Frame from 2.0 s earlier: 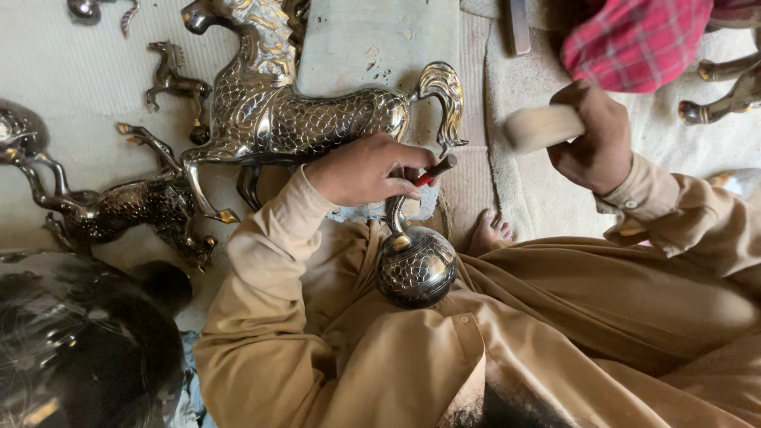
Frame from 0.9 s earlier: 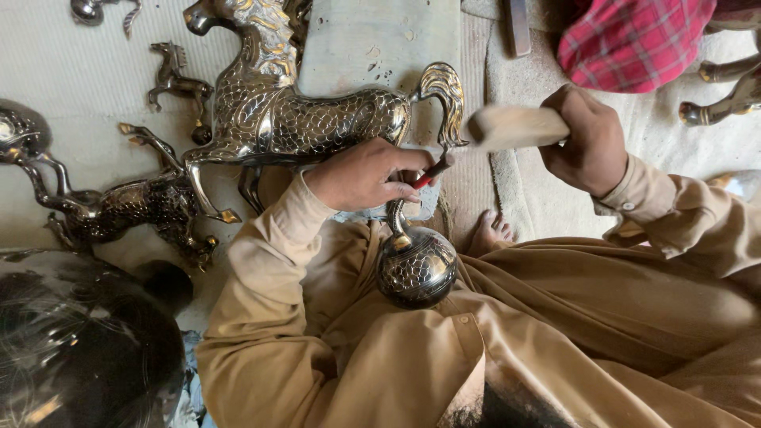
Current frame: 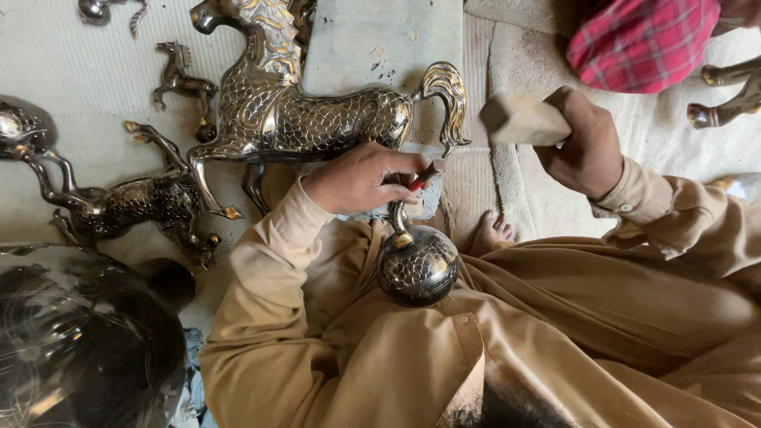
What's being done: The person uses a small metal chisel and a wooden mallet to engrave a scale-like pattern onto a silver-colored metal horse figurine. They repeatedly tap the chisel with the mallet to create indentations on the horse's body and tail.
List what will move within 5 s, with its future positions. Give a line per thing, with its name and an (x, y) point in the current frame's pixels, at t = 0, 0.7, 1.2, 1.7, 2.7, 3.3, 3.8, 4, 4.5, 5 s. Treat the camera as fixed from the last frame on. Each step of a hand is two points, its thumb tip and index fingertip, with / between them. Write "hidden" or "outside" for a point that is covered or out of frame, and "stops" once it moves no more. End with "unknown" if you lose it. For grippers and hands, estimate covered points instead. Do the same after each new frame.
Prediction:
small metal chisel with red band: (424, 177) (425, 178) (428, 178) (427, 180) (425, 181) (422, 181) (422, 178) (419, 177) (415, 178) (409, 179)
wooden stick mallet: (535, 122) (543, 125) (516, 136) (517, 138) (529, 125) (530, 126) (528, 122) (515, 116) (500, 134) (507, 131)
left hand: (417, 202)/(425, 181) (415, 202)/(430, 180) (416, 207)/(429, 183) (415, 207)/(428, 180) (415, 208)/(424, 178) (416, 209)/(417, 182) (412, 203)/(419, 181) (413, 206)/(409, 184) (410, 204)/(410, 177) (406, 203)/(404, 184)
right hand: (536, 137)/(546, 118) (531, 140)/(542, 115) (533, 144)/(537, 128) (534, 141)/(530, 123) (528, 146)/(538, 122) (528, 144)/(535, 123) (524, 146)/(528, 123) (528, 143)/(532, 125) (532, 149)/(528, 127) (531, 137)/(524, 121)

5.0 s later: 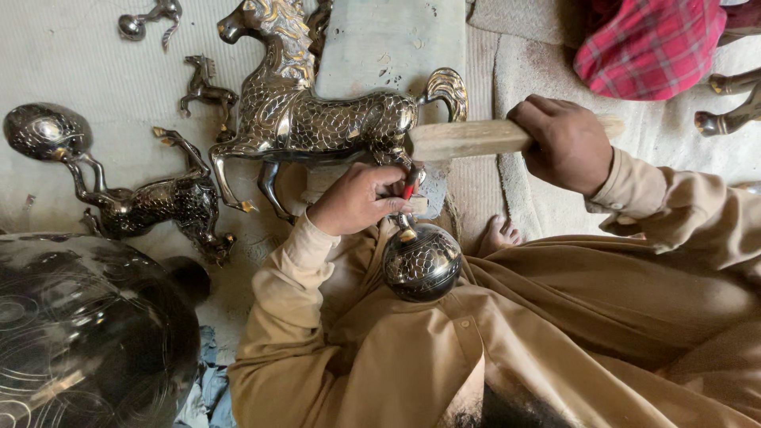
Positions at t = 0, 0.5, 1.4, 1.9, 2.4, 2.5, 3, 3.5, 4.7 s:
small metal chisel with red band: (411, 183) (409, 181) (397, 188) (392, 190) (390, 189) (387, 193) (349, 140) (351, 101) (364, 105)
wooden stick mallet: (505, 136) (501, 129) (499, 134) (493, 134) (496, 131) (499, 132) (476, 101) (486, 77) (501, 56)
left hand: (409, 207)/(407, 188) (410, 206)/(412, 182) (402, 205)/(401, 190) (400, 204)/(394, 189) (400, 205)/(393, 193) (400, 207)/(391, 198) (376, 149)/(358, 130) (378, 123)/(359, 98) (385, 131)/(376, 101)
right hand: (529, 141)/(521, 126) (522, 133)/(513, 122) (511, 136)/(503, 121) (510, 139)/(502, 119) (501, 132)/(496, 116) (499, 129)/(491, 118) (512, 129)/(478, 71) (506, 96)/(474, 45) (521, 75)/(484, 30)

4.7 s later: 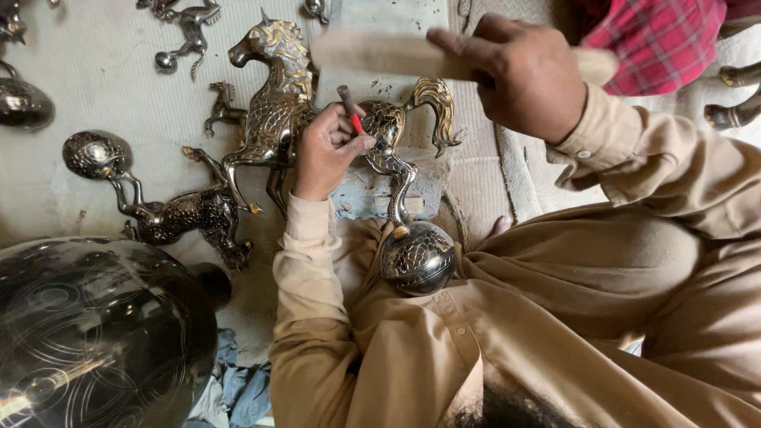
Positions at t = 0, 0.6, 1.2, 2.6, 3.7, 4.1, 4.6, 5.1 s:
small metal chisel with red band: (353, 117) (360, 116) (357, 117) (355, 130) (354, 136) (353, 141) (356, 149) (361, 148)
wooden stick mallet: (461, 58) (477, 62) (472, 58) (470, 61) (482, 70) (468, 75) (472, 90) (459, 94)
left hand: (375, 139)/(365, 112) (377, 143)/(370, 109) (378, 143)/(369, 116) (374, 143)/(363, 122) (375, 147)/(363, 136) (375, 150)/(361, 143) (377, 153)/(365, 151) (380, 154)/(366, 152)
right hand: (484, 74)/(441, 37) (490, 64)/(445, 45) (482, 60)/(446, 34) (481, 67)/(427, 36) (479, 87)/(421, 52) (461, 90)/(406, 55) (455, 105)/(399, 76) (453, 107)/(400, 73)

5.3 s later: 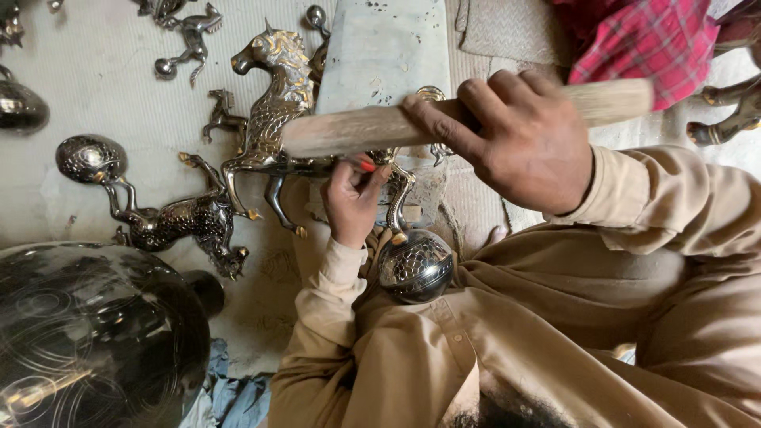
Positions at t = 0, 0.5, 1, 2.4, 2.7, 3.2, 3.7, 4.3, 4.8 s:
small metal chisel with red band: (365, 165) (371, 167) (375, 171) (401, 148) (409, 151) (415, 151) (418, 159) (423, 162) (425, 169)
wooden stick mallet: (466, 119) (493, 120) (485, 124) (491, 105) (483, 107) (483, 105) (478, 118) (473, 118) (486, 124)
left hand: (386, 169)/(372, 167) (388, 170)/(378, 171) (389, 174)/(380, 170) (406, 171)/(407, 150) (410, 175)/(418, 156) (415, 174)/(422, 152) (419, 182)/(423, 155) (419, 186)/(419, 167) (418, 194)/(429, 173)
right hand: (465, 131)/(412, 96) (474, 138)/(423, 111) (482, 139)/(426, 111) (511, 109)/(494, 88) (509, 116)/(498, 100) (503, 119)/(503, 105) (497, 129)/(490, 109) (492, 129)/(495, 114) (491, 140)/(501, 118)

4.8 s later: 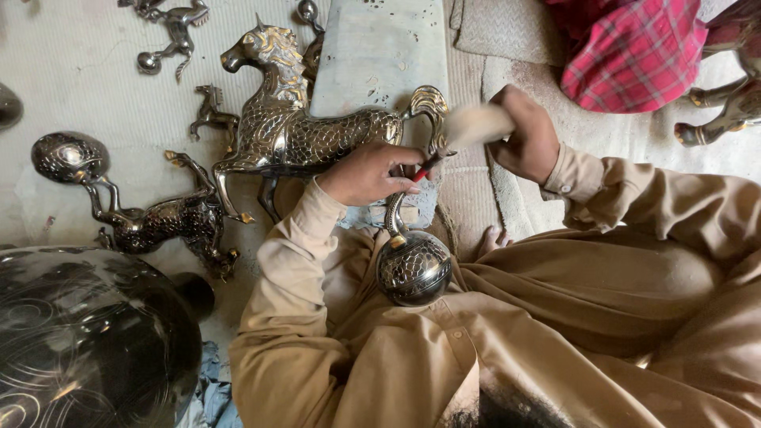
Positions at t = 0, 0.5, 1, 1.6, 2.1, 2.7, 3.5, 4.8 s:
small metal chisel with red band: (426, 169) (426, 178) (256, 153) (302, 129) (351, 84) (344, 79) (341, 84) (339, 99)
wooden stick mallet: (485, 124) (478, 138) (481, 86) (436, 82) (460, 41) (434, 46) (415, 43) (430, 70)
left hand: (419, 193)/(430, 173) (423, 197)/(429, 173) (288, 158)/(274, 141) (326, 136)/(309, 117) (360, 105)/(354, 70) (357, 104)/(351, 72) (351, 105)/(351, 79) (352, 115)/(344, 92)
right hand: (490, 141)/(500, 118) (492, 139)/(492, 121) (483, 133)/(501, 115) (459, 153)/(462, 91) (471, 91)/(483, 42) (458, 66)/(457, 51) (456, 79)/(449, 47) (456, 82)/(447, 61)

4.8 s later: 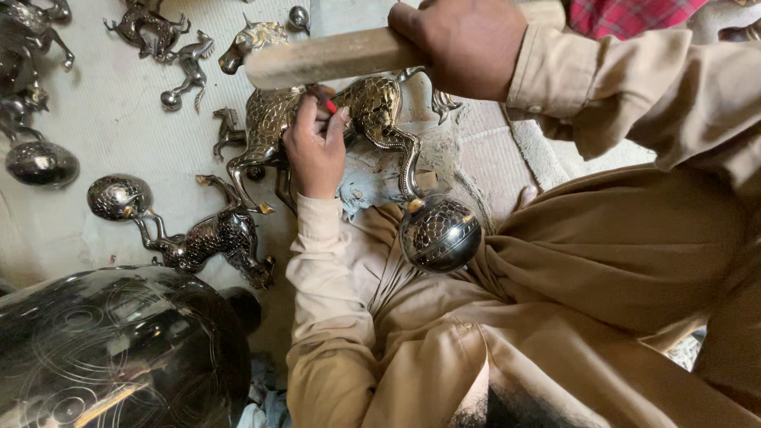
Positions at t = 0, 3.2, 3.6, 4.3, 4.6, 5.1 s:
small metal chisel with red band: (327, 102) (340, 79) (342, 79) (348, 82) stops
wooden stick mallet: (398, 48) outside outside outside (455, 7) (462, 11)
left hand: (342, 114)/(330, 95) (362, 97)/(346, 78) (364, 98)/(350, 79) (369, 102)/(357, 82) (367, 100)/(356, 80) (368, 104)/(362, 82)
right hand: (426, 52)/(412, 34) outside unknown

